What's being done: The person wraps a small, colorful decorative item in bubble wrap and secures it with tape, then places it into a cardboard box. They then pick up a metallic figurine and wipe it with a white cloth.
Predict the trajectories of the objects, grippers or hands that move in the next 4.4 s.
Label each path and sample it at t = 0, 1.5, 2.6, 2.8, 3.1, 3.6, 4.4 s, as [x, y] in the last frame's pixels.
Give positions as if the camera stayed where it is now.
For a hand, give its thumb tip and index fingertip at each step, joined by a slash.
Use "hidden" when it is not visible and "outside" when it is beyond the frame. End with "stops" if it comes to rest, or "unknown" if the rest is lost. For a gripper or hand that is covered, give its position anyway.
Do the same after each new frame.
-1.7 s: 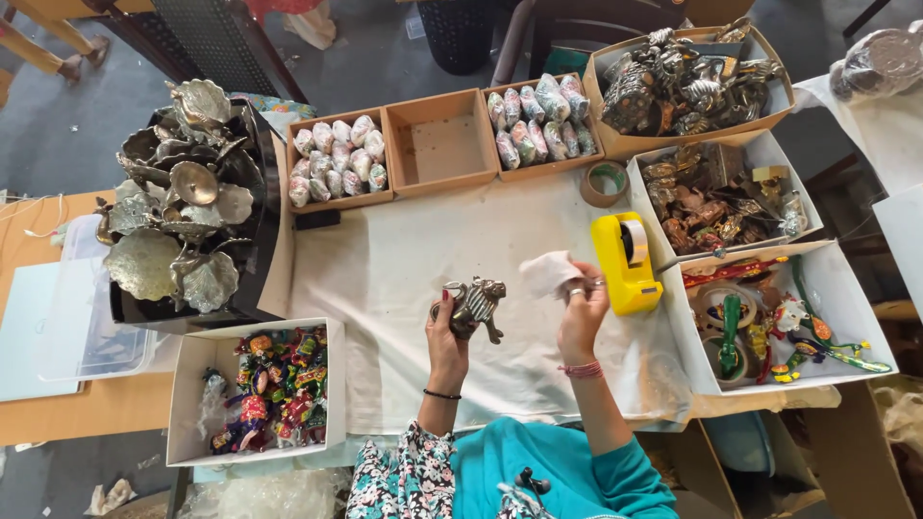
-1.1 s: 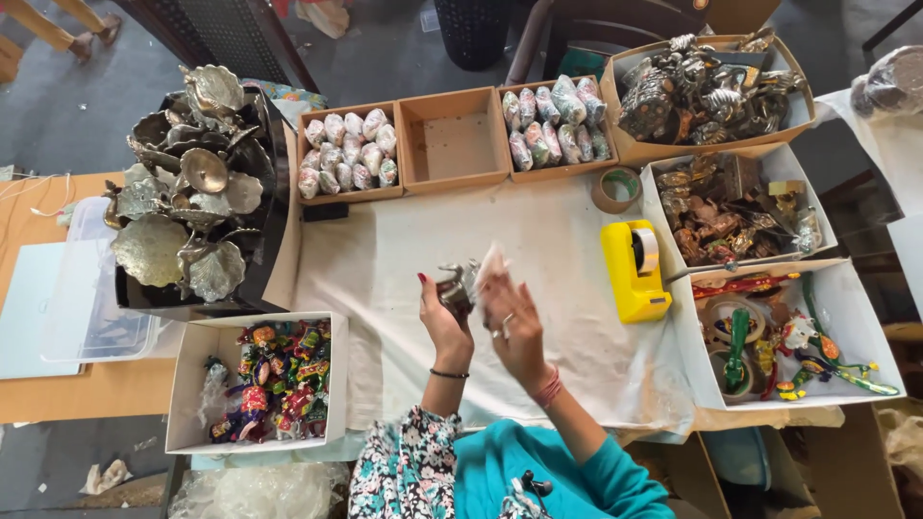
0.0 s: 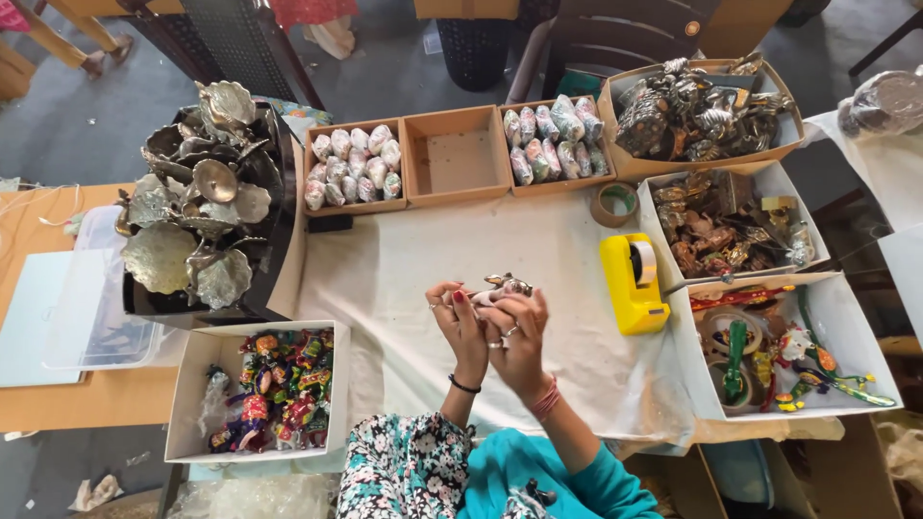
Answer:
metallic animal figurine: [498, 293] [494, 313] [487, 311] [483, 317] [461, 304] [472, 300] [471, 307]
white wiping cloth: [493, 300] [521, 289] [509, 294] [503, 298] [488, 280] [538, 270] [486, 291]
left hand: [459, 293]/[460, 290] [454, 301]/[463, 291] [466, 286]/[461, 275] [449, 289]/[454, 282] [424, 290]/[444, 285] [416, 290]/[442, 290] [450, 286]/[470, 281]
right hand: [493, 312]/[493, 306] [524, 305]/[529, 290] [516, 307]/[519, 269] [515, 310]/[511, 276] [501, 321]/[487, 298] [552, 289]/[548, 267] [499, 313]/[496, 282]

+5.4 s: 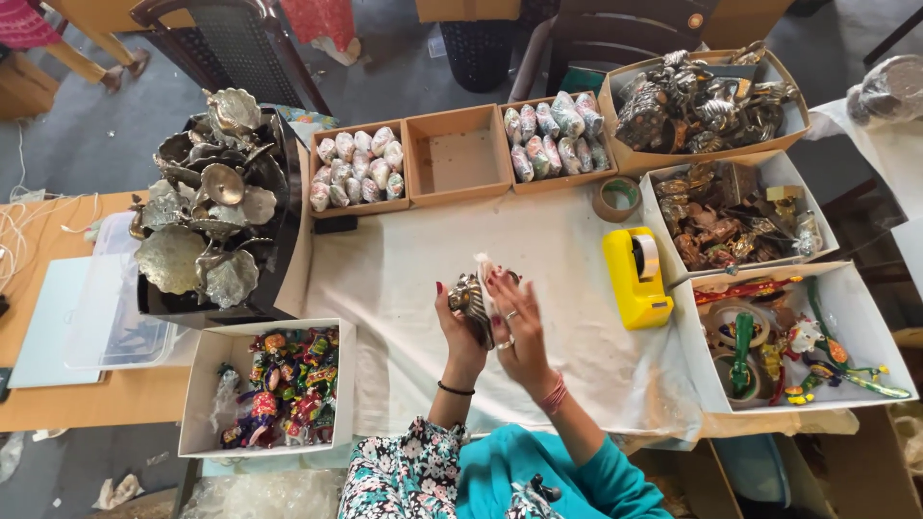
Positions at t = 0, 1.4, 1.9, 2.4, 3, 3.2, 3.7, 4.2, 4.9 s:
metallic animal figurine: [470, 301] [486, 307] [486, 306] [472, 303] [473, 316] [481, 321] [474, 313] [476, 318] [475, 323]
white wiping cloth: [485, 278] [529, 296] [520, 305] [544, 285] [518, 293] [523, 295] [507, 284] [502, 289] [516, 313]
left hand: [439, 289]/[483, 275] [443, 296]/[496, 278] [448, 295]/[499, 279] [414, 293]/[488, 267] [410, 310]/[488, 278] [433, 322]/[495, 272] [435, 311]/[487, 268] [425, 306]/[483, 266] [416, 297]/[486, 269]
right hand: [501, 311]/[493, 282] [522, 307]/[521, 290] [530, 304]/[527, 292] [580, 289]/[561, 272] [537, 311]/[536, 298] [510, 317]/[509, 309] [508, 313]/[510, 313] [520, 301]/[519, 291] [521, 308]/[518, 296]

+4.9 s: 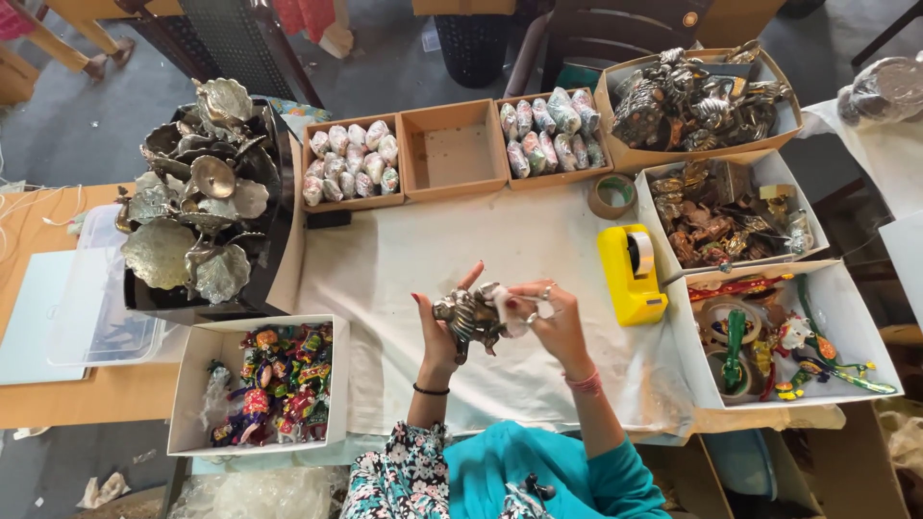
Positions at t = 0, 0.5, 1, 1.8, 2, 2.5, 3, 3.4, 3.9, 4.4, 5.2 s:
metallic animal figurine: [470, 317] [473, 311] [488, 303] [459, 289] [468, 293] [468, 288] [463, 292] [463, 294] [465, 296] [463, 290] [481, 293]
white wiping cloth: [511, 307] [511, 305] [515, 288] [501, 283] [506, 278] [502, 283] [493, 295] [494, 300] [499, 302] [496, 310] [513, 257]
left hand: [411, 291]/[480, 263] [413, 288]/[480, 261] [438, 276]/[501, 282] [424, 282]/[455, 273] [426, 285]/[459, 279] [429, 284]/[460, 277] [425, 290]/[459, 277] [424, 293]/[456, 277] [428, 291]/[463, 275] [421, 293]/[452, 273] [452, 289]/[468, 279]
right hand: [516, 302]/[512, 290] [514, 302]/[511, 290] [521, 292]/[517, 281] [512, 286]/[512, 276] [515, 284]/[512, 275] [516, 284]/[512, 279] [501, 298]/[498, 294] [501, 301]/[502, 300] [506, 302]/[509, 303] [501, 304]/[509, 302] [497, 308]/[513, 271]

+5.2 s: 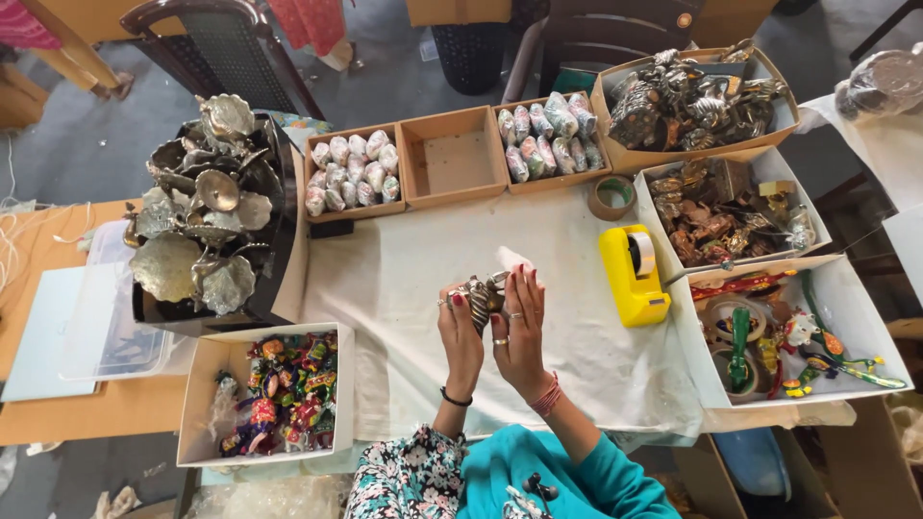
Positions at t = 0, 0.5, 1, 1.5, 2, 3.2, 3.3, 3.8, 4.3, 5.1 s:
metallic animal figurine: [482, 298] [463, 296] [464, 298] [487, 310] [487, 311] [453, 301] [456, 297] [450, 299] [444, 299] [485, 301]
white wiping cloth: [512, 262] [484, 277] [490, 281] [503, 295] [506, 298] [477, 302] [478, 299] [475, 291] [479, 285] [505, 314]
left hand: [452, 295]/[468, 285] [438, 294]/[458, 289] [438, 295]/[456, 288] [463, 290]/[477, 290] [462, 287]/[477, 296] [420, 292]/[439, 288] [423, 291]/[441, 287] [416, 293]/[436, 285] [403, 299]/[441, 276] [473, 289]/[469, 272]
right hand: [497, 313]/[512, 276] [493, 325]/[491, 285] [493, 318]/[488, 292] [522, 294]/[511, 279] [513, 296]/[510, 284] [489, 324]/[476, 303] [487, 323]/[476, 301] [486, 328]/[474, 311] [486, 319]/[478, 296] [502, 310]/[497, 291]

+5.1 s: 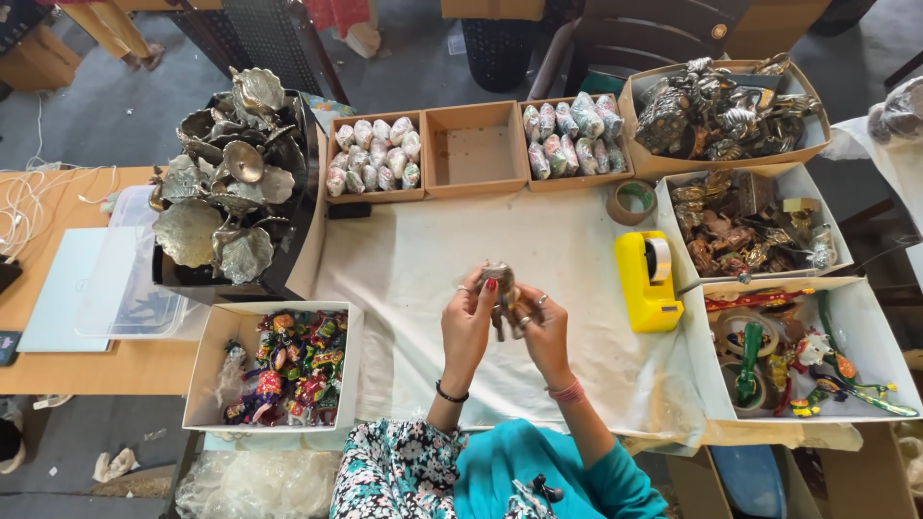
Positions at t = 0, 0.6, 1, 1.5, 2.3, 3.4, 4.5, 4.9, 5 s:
metallic animal figurine: [500, 296] [510, 302] [492, 297] [489, 306] [485, 300] [503, 307] [485, 271] [468, 270] [468, 270]
white wiping cloth: [519, 310] [526, 333] [529, 292] [523, 323] [520, 318] [540, 318] [514, 281] [501, 281] [501, 281]
left hand: [490, 283]/[487, 265] [489, 283]/[505, 279] [465, 282]/[488, 277] [472, 287]/[468, 279] [464, 282]/[461, 277] [502, 301]/[502, 297] [488, 263]/[472, 267] [470, 262]/[458, 265] [469, 264]/[457, 266]
right hand: [517, 306]/[513, 287] [520, 316]/[517, 307] [546, 302]/[537, 297] [522, 312]/[516, 308] [522, 311]/[514, 312] [542, 314]/[541, 308] [516, 287]/[521, 271] [508, 289]/[507, 278] [503, 286]/[504, 276]

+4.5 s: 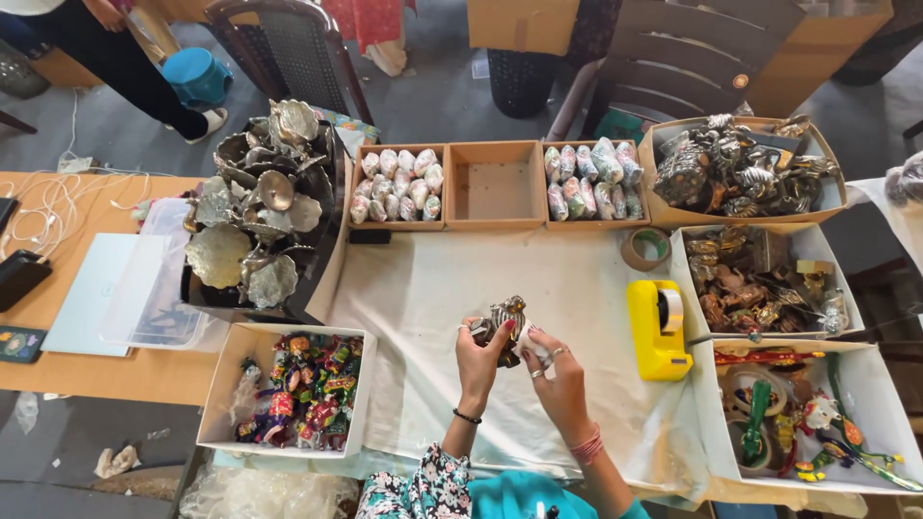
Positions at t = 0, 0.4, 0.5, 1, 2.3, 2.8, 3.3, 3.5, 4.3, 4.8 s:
metallic animal figurine: [502, 329] [485, 328] [485, 329] [514, 308] [507, 324] [507, 325] [512, 317] [496, 314] [493, 312] [510, 316]
white wiping cloth: [531, 343] [517, 340] [517, 340] [543, 324] [532, 333] [533, 334] [539, 323] [526, 327] [524, 328] [532, 303]
left hand: [505, 322]/[488, 322] [487, 322]/[475, 321] [487, 324]/[474, 322] [517, 306]/[501, 298] [488, 307]/[509, 312] [490, 305]/[493, 313] [493, 301]/[495, 303] [480, 297]/[485, 303] [477, 294]/[481, 297] [487, 302]/[498, 307]
right hand: [533, 349]/[538, 334] [524, 349]/[524, 337] [520, 346]/[520, 335] [541, 327]/[549, 320] [540, 350]/[532, 330] [532, 341]/[540, 328] [534, 326]/[542, 317] [528, 334]/[536, 322] [528, 341]/[535, 315] [528, 327]/[539, 293]

